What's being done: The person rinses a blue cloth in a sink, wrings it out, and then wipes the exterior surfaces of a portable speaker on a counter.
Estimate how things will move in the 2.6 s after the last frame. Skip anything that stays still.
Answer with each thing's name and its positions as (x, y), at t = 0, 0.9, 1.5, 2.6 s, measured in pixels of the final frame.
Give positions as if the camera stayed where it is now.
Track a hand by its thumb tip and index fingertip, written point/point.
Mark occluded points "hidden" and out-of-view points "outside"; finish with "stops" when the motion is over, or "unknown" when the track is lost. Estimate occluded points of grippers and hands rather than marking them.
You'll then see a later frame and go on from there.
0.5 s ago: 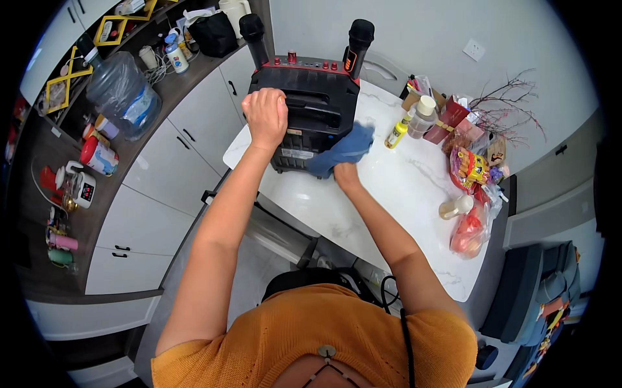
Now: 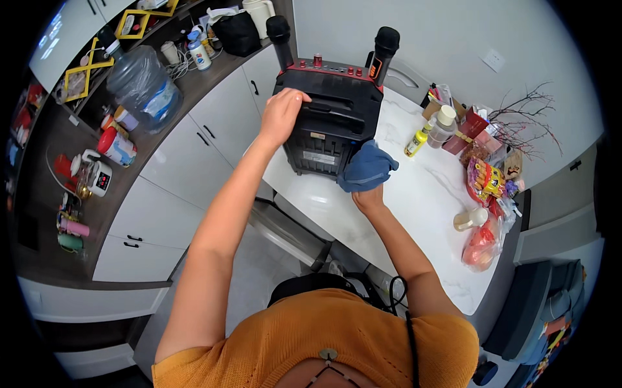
blue cloth: (367, 167) (316, 141) (375, 149) (354, 119)
right hand: (350, 172)/(349, 160) (315, 149)/(314, 146) (365, 152)/(369, 134) (353, 104)/(355, 107)

